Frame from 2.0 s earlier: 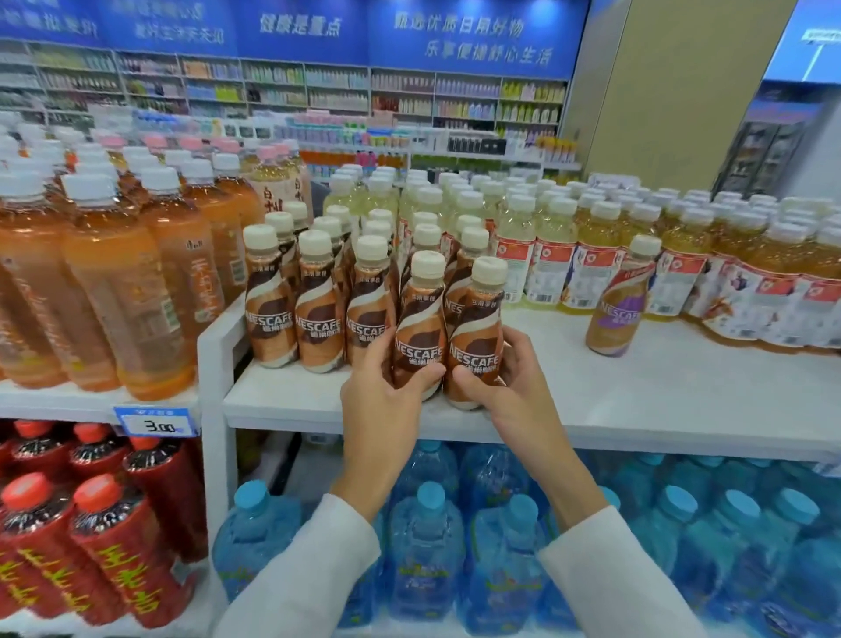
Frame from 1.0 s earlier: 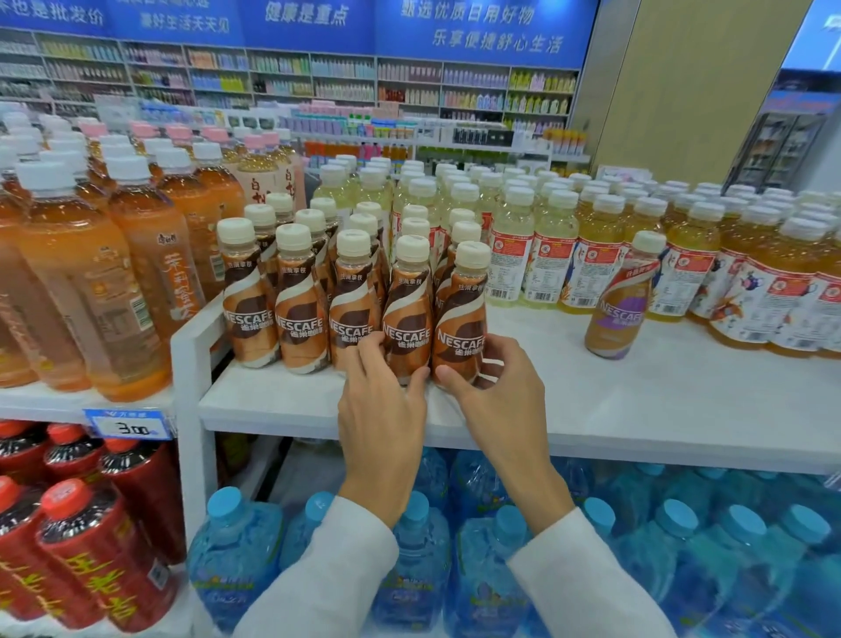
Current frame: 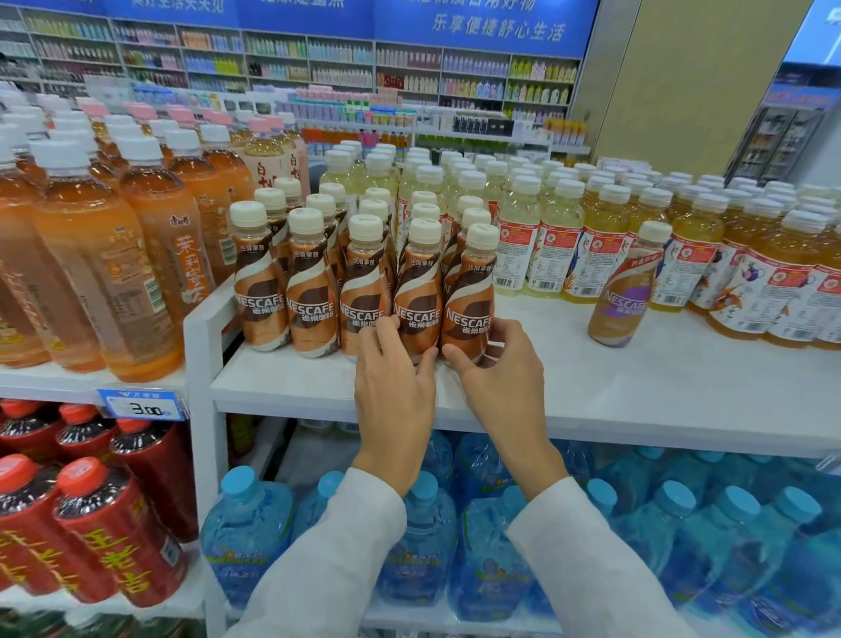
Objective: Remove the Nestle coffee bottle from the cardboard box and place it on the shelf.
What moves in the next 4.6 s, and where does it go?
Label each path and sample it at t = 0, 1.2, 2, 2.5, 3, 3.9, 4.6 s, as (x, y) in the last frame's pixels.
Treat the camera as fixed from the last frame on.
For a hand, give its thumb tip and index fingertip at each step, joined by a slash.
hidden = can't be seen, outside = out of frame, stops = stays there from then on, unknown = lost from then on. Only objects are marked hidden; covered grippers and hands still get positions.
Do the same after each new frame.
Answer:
left hand: (434, 348)/(400, 325) outside unknown
right hand: (444, 344)/(481, 320) outside outside outside unknown

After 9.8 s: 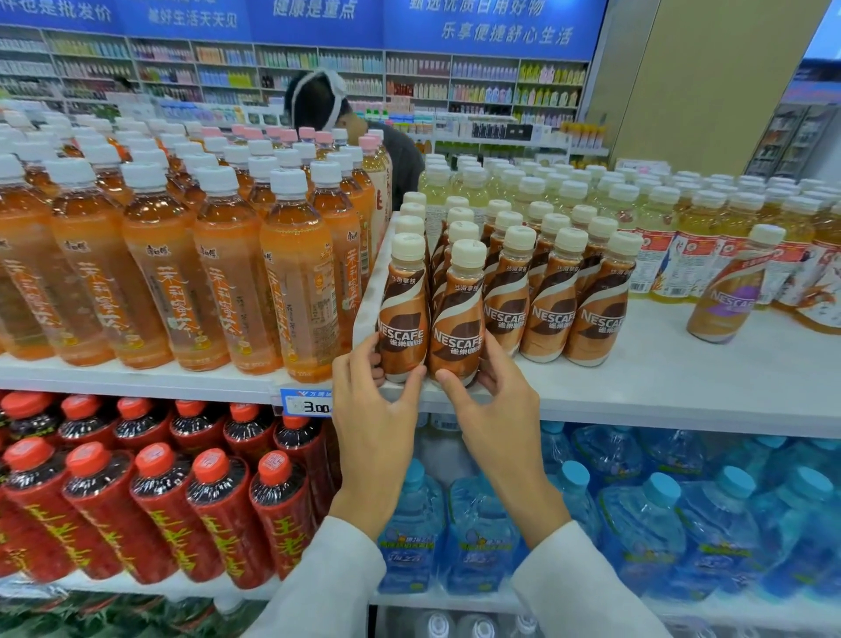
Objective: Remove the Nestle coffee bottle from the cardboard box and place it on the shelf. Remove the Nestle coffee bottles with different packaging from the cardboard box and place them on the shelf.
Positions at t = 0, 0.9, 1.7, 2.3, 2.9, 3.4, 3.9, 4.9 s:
left hand: (423, 367)/(379, 332) (414, 475)/(383, 437) outside outside outside outside outside outside
right hand: (439, 372)/(475, 327) (465, 479)/(476, 439) outside outside outside outside outside outside

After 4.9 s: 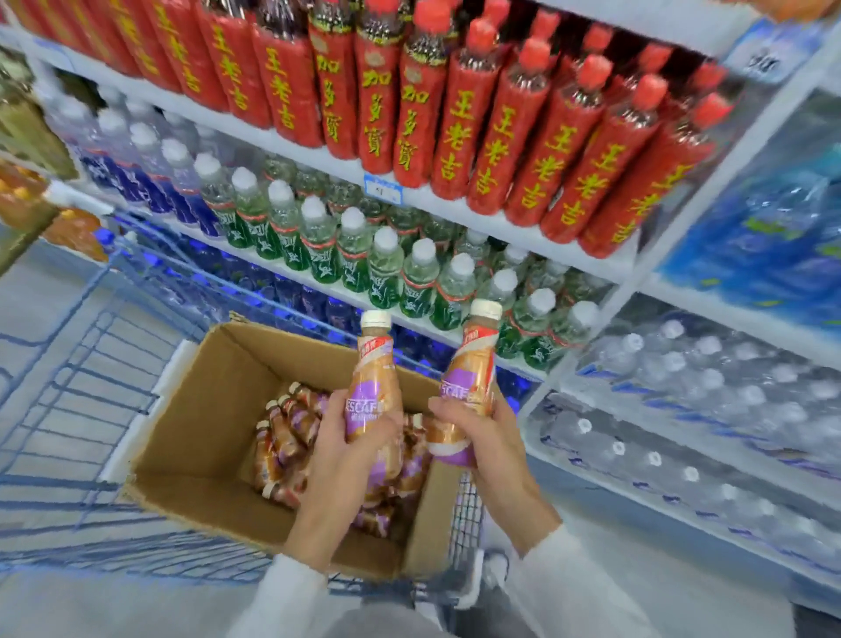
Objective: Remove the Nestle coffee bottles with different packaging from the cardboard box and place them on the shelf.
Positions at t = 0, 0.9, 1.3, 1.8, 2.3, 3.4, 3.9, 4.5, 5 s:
purple-label Nescafe coffee bottle: (373, 397) outside outside outside outside outside outside outside outside
purple-label Nescafe coffee bottle: (464, 384) outside outside outside outside outside outside outside outside
left hand: (405, 420)/(387, 394) outside outside outside outside outside outside outside outside
right hand: (436, 409)/(450, 387) outside outside outside outside outside outside outside outside

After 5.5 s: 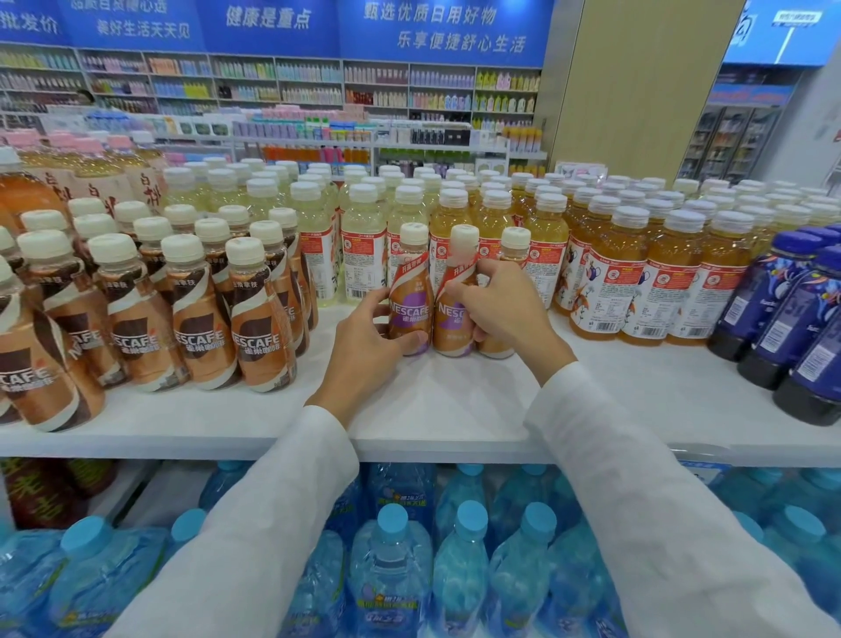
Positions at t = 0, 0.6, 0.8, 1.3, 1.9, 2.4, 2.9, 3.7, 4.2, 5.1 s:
left hand: (428, 333)/(397, 288) (427, 332)/(396, 287) (428, 332)/(396, 288) (428, 333)/(394, 288) (415, 361)/(380, 329) outside unknown
right hand: (450, 282)/(454, 273) (509, 309)/(534, 291) (493, 342)/(506, 299) (482, 336)/(508, 300) (500, 366)/(515, 334) outside unknown

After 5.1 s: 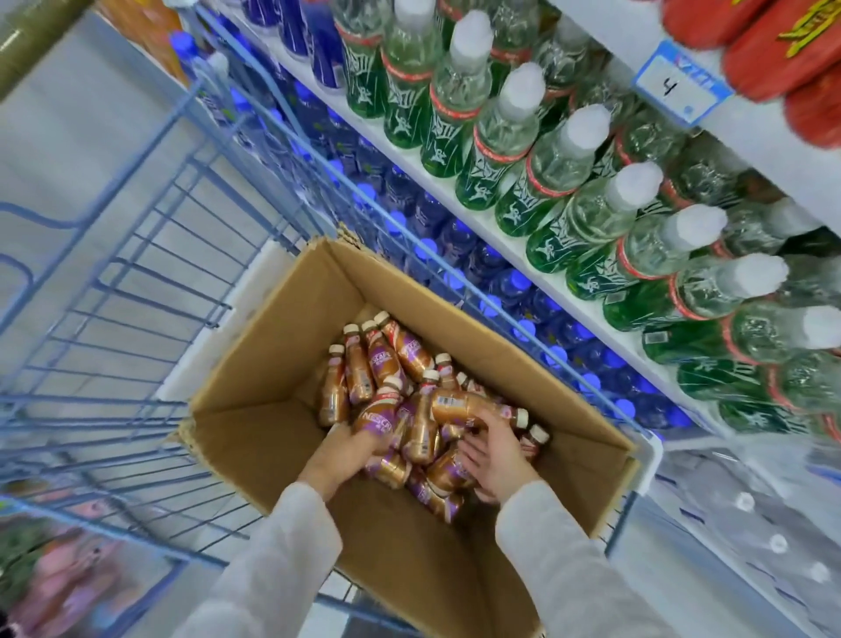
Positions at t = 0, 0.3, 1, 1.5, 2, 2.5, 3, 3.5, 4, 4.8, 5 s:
purple-label Nescafe coffee bottle: (376, 418) (350, 446) (619, 574) outside hidden hidden hidden hidden hidden hidden hidden
purple-label Nescafe coffee bottle: (473, 409) (465, 401) (749, 607) outside hidden hidden hidden hidden hidden hidden hidden
left hand: (395, 436)/(374, 437) (373, 474)/(357, 467) outside/(625, 572) unknown
right hand: (468, 401)/(468, 418) (459, 367)/(463, 394) outside/(738, 630) unknown

